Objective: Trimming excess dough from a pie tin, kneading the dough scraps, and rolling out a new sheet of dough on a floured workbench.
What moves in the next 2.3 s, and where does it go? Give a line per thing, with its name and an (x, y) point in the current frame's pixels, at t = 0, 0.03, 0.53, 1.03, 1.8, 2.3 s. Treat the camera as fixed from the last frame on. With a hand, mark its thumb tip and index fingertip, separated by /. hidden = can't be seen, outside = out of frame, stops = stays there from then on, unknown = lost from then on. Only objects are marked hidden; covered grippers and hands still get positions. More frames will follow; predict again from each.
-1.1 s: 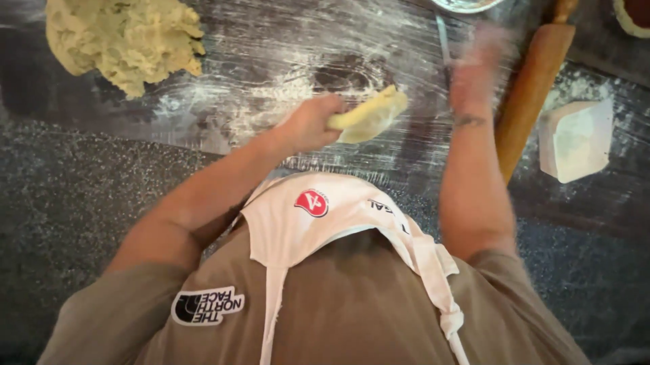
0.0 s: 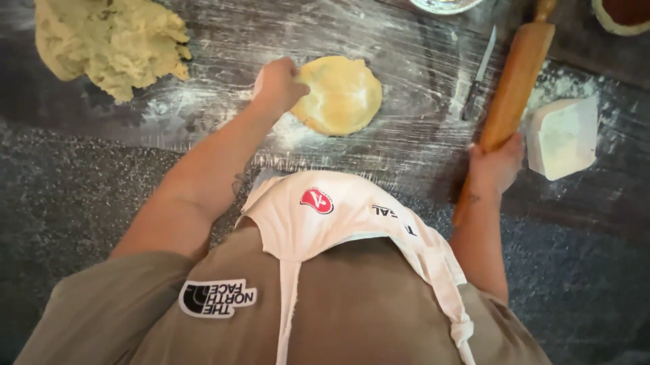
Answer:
wooden rolling pin: (509, 101) (510, 101) (365, 108) (327, 109) stops
black-handled knife: (480, 74) (480, 74) (480, 74) (483, 74) (520, 96) (520, 96)
empty foil pie tin: (446, 4) (446, 4) (446, 4) (446, 4) outside (529, 3)
left hand: (309, 93)/(296, 79) (309, 94)/(296, 78) (201, 88)/(208, 83) (204, 69)/(204, 69) (208, 69)/(208, 70) (203, 81)/(206, 79)
right hand: (477, 145)/(519, 129) (474, 148)/(521, 131) (379, 156)/(399, 121) (473, 93)/(484, 92) (469, 28)/(468, 19) (453, 125)/(454, 133)

